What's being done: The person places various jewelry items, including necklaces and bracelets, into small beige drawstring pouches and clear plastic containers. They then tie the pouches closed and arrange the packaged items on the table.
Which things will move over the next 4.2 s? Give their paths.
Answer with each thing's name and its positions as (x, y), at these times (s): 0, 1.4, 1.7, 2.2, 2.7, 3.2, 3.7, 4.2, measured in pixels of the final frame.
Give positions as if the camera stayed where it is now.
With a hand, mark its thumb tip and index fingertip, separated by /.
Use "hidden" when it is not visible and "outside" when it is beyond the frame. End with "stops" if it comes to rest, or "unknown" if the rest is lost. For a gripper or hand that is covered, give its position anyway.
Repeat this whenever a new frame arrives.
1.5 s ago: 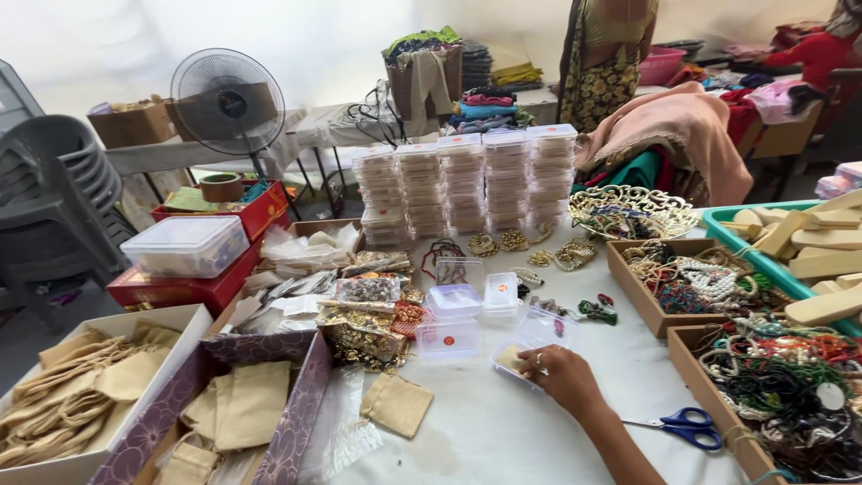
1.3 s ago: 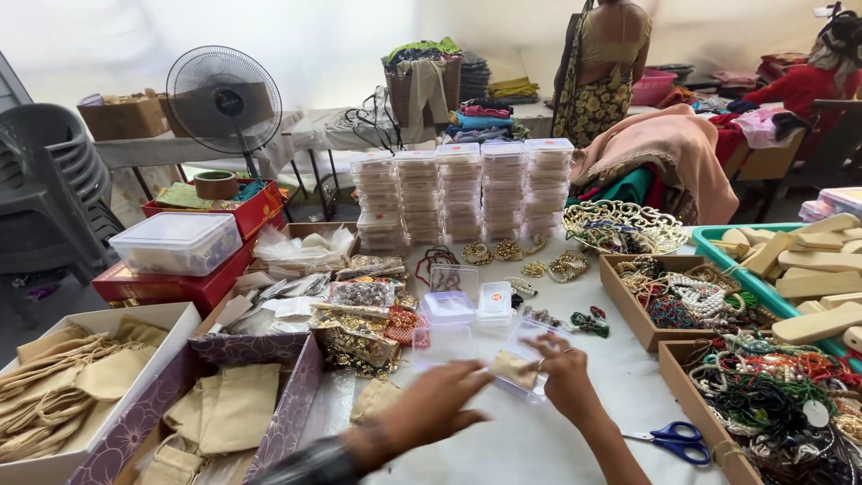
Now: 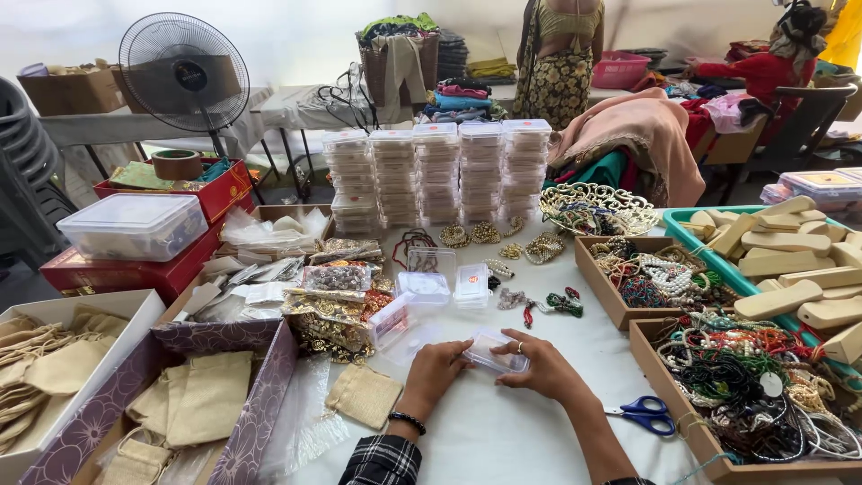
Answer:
clear plastic container with purple-rimmed lid: (494, 353) (600, 331) (611, 343) stops
small silver bead bundle: (512, 299) (512, 299) (512, 299) (512, 299) (512, 299) (508, 307) (516, 289) (522, 272)
small red and green bead bundle: (529, 313) (529, 313) (529, 313) (529, 313) (529, 313) (529, 313) (529, 313) (544, 273)
left hand: (471, 364)/(471, 341) outside (505, 388)/(505, 387) (492, 360)/(491, 362) (493, 371)/(494, 369) (516, 342)/(515, 332) (508, 302)/(516, 298) (522, 295)/(522, 289)
right hand: (500, 385)/(493, 352) (587, 352)/(615, 330) (566, 336)/(567, 304) (535, 329)/(539, 310) (523, 309)/(525, 303) (550, 310)/(543, 308) (559, 296)/(555, 297) (541, 307)/(529, 300)

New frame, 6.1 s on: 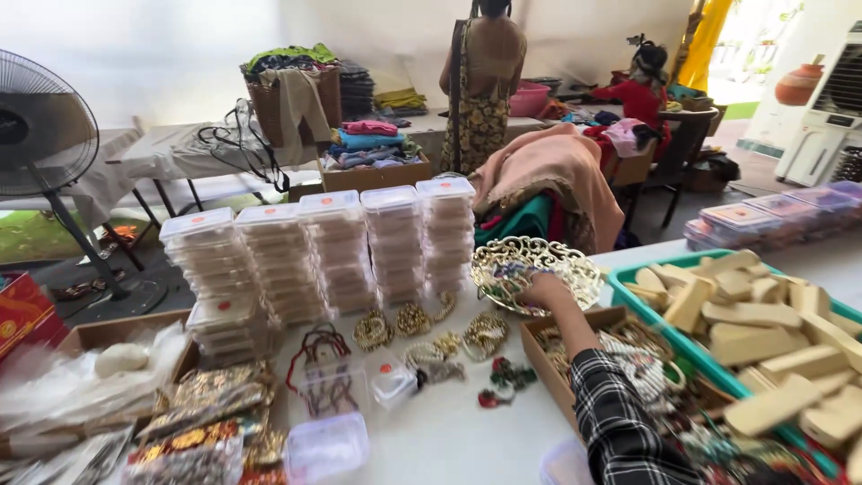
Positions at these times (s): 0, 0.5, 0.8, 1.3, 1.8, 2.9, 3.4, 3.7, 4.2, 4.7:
bunch of multicolored bead necklaces: (523, 283) (512, 261) (519, 197) (462, 358) outside outside outside outside outside outside
orange bead necklace with white tag: hidden hidden hidden hidden hidden (443, 449) (448, 454) outside (457, 465) (449, 462)
right hand: (515, 299)/(527, 279) (511, 224)/(521, 226) (521, 139)/(526, 129) (467, 277)/(459, 272) outside/(530, 452) (459, 464)/(456, 445) (463, 484)/(452, 473) outside (525, 441)/(523, 454) (559, 465)/(518, 408)

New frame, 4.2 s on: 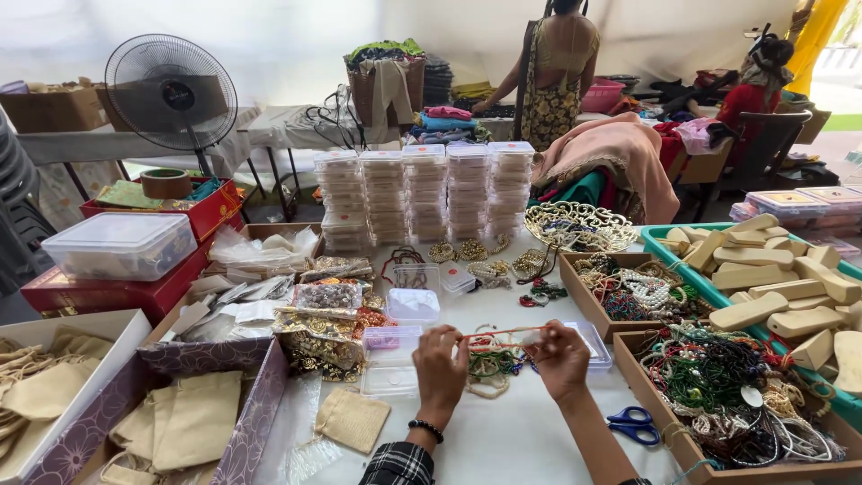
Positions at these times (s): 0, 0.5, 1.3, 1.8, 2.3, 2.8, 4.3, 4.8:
orange bead necklace with white tag: (501, 335) (496, 319) (523, 404) (517, 354) (509, 353) (490, 358) (496, 336) (497, 330)
left hand: (461, 342)/(458, 338) (440, 332)/(449, 304) (524, 405)/(513, 340) (513, 371)/(500, 372) (477, 343)/(486, 349) (471, 342)/(465, 307) (452, 343)/(463, 332) (446, 340)/(464, 341)
right hand: (553, 324)/(551, 332) (572, 319)/(550, 291) (537, 352)/(498, 361) (563, 327)/(540, 341) (569, 321)/(562, 330) (479, 389)/(474, 344) (541, 333)/(528, 331) (552, 327)/(540, 318)

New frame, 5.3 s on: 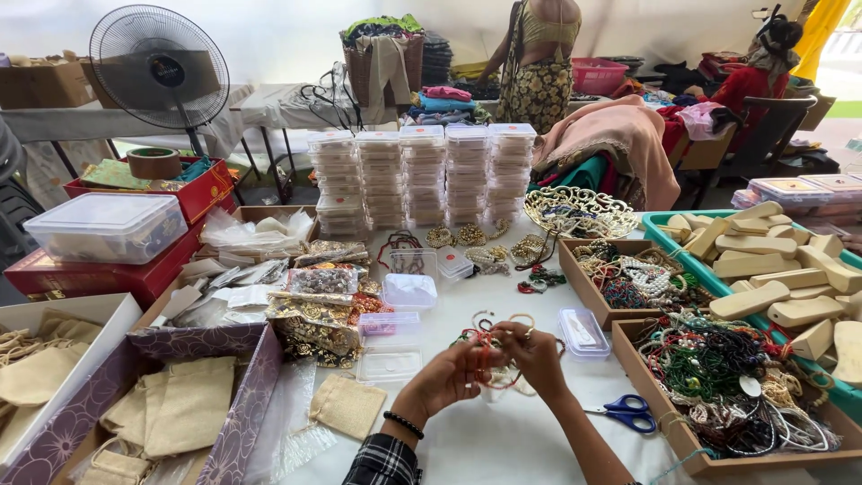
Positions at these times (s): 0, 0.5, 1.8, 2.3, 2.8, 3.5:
orange bead necklace with white tag: (486, 353) (469, 341) (472, 354) (483, 351) stops
left hand: (472, 336)/(497, 354) (448, 323)/(461, 309) (467, 335)/(474, 359) (480, 345)/(485, 348) (469, 345)/(471, 339) (472, 349)/(471, 337)
right hand: (497, 335)/(491, 330) (480, 356)/(480, 344) (479, 357)/(473, 340) (493, 351)/(480, 335) (487, 350)/(487, 346) (485, 357)/(474, 357)

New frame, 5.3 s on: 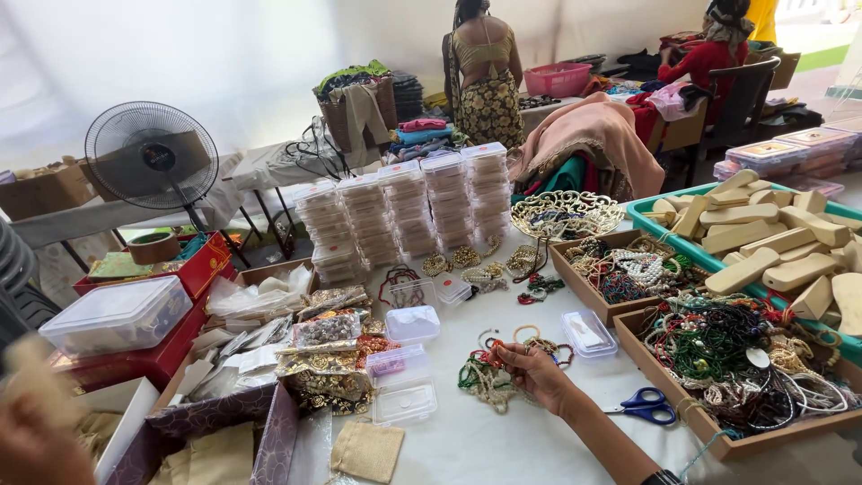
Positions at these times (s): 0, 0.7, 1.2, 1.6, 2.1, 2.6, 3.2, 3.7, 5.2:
orange bead necklace with white tag: (494, 352) (522, 320) (526, 318) (508, 333) (531, 342) (516, 324) (514, 321) (493, 345) (496, 334)
beige drawstring pouch: hidden (495, 367) (491, 345) (482, 340) (508, 343) (503, 328) (497, 334) (492, 327) (493, 326)
right hand: (500, 349)/(495, 352) (523, 327)/(523, 319) (510, 331)/(517, 315) (512, 324)/(506, 338) (521, 325)/(516, 324) (521, 319)/(514, 325) (504, 344)/(512, 315) (503, 359)/(494, 356) (492, 362)/(496, 350)

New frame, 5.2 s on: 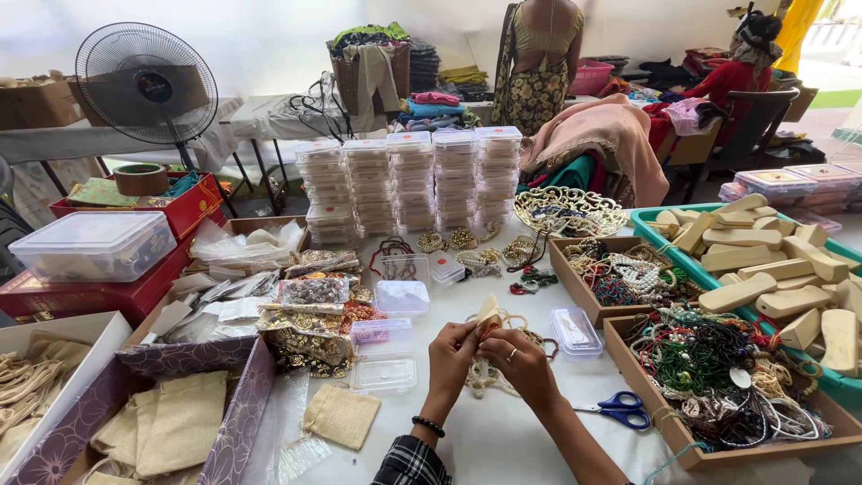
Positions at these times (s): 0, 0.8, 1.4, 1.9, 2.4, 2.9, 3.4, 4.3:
beige drawstring pouch: (486, 318) (474, 332) (483, 335) (464, 327) (457, 320) (471, 330) (462, 330) (514, 325)
left hand: (477, 331)/(480, 320) (459, 328)/(467, 331) (492, 339)/(484, 320) (474, 321)/(408, 300) (473, 324)/(478, 321) (486, 333)/(483, 326) (491, 338)/(484, 327) (506, 388)/(484, 305)
right hand: (480, 355)/(487, 344) (474, 362)/(466, 344) (484, 348)/(482, 340) (498, 332)/(488, 329) (494, 336)/(485, 327) (498, 334)/(501, 322) (500, 338)/(494, 325) (539, 313)/(542, 309)

